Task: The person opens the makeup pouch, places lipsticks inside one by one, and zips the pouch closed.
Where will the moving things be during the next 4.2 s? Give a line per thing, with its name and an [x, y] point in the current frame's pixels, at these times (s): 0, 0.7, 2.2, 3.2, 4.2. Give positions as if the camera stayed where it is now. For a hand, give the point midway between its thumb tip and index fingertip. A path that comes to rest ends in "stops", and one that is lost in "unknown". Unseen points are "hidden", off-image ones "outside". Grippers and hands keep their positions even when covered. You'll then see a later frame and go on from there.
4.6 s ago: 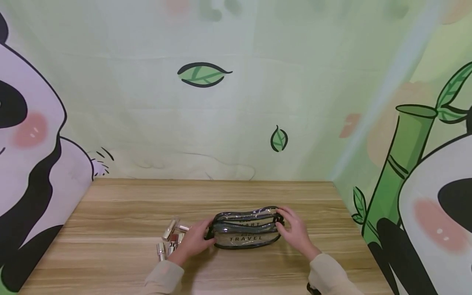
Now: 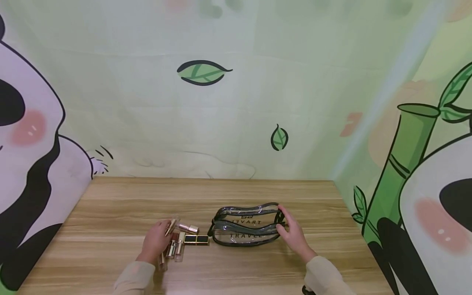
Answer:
slim shiny rose-gold lipstick: [171, 227] [171, 226] [182, 215] [202, 205] [234, 208]
left hand: [174, 222] [174, 220] [183, 211] [201, 202] [229, 205]

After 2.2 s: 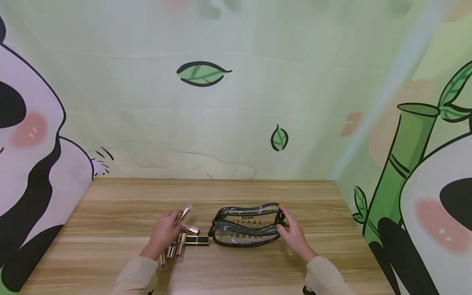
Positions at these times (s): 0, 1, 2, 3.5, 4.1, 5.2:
slim shiny rose-gold lipstick: [182, 216] [202, 205] [234, 208] [240, 208] [241, 212] hidden
left hand: [184, 211] [201, 203] [229, 205] [234, 205] [235, 208] [232, 211]

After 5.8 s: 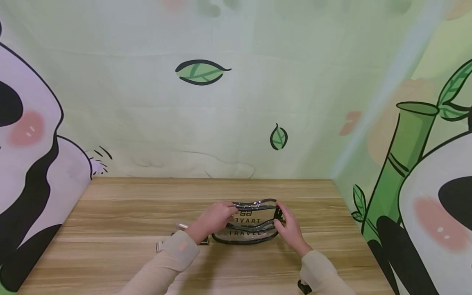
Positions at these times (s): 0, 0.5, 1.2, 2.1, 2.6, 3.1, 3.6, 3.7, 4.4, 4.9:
left hand: [232, 210] [234, 211] [241, 213] [240, 212] [238, 211] [230, 209] [214, 209] [211, 209] [197, 212] [192, 215]

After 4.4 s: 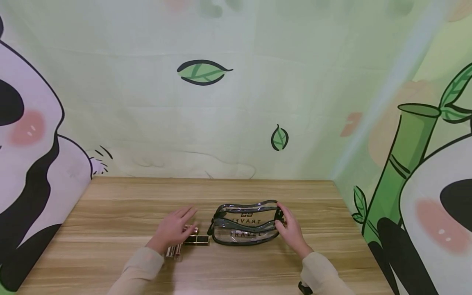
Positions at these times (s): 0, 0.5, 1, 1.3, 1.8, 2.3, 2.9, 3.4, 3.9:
pink lipstick with silver end: [191, 229] [191, 229] [191, 229] [190, 228] [191, 228] [192, 228] [191, 225] [192, 222] [195, 217]
left hand: [198, 212] [192, 216] [191, 218] [190, 219] [189, 222] [188, 224] [188, 222] [188, 220] [189, 214]

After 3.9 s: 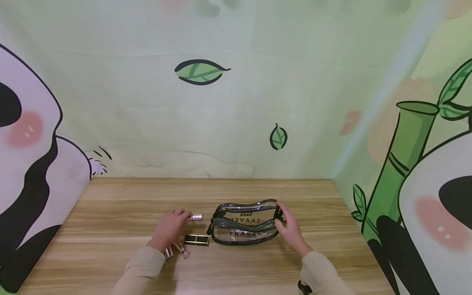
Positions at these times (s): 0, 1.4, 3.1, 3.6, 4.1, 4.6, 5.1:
pink lipstick with silver end: [194, 217] [204, 202] [235, 208] [242, 212] [248, 214] [252, 216] [254, 218]
left hand: [189, 214] [201, 198] [229, 204] [236, 207] [241, 208] [243, 209] [245, 212]

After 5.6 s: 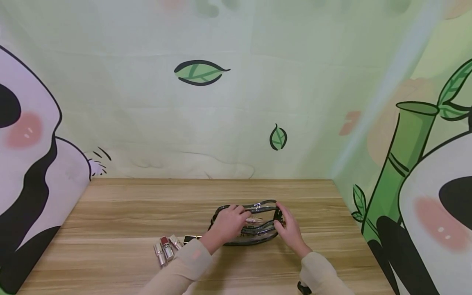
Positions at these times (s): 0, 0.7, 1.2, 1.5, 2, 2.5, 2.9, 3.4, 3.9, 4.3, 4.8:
left hand: [245, 213] [244, 214] [244, 214] [244, 215] [244, 214] [243, 212] [236, 211] [226, 209] [213, 210] [208, 219] [204, 229]

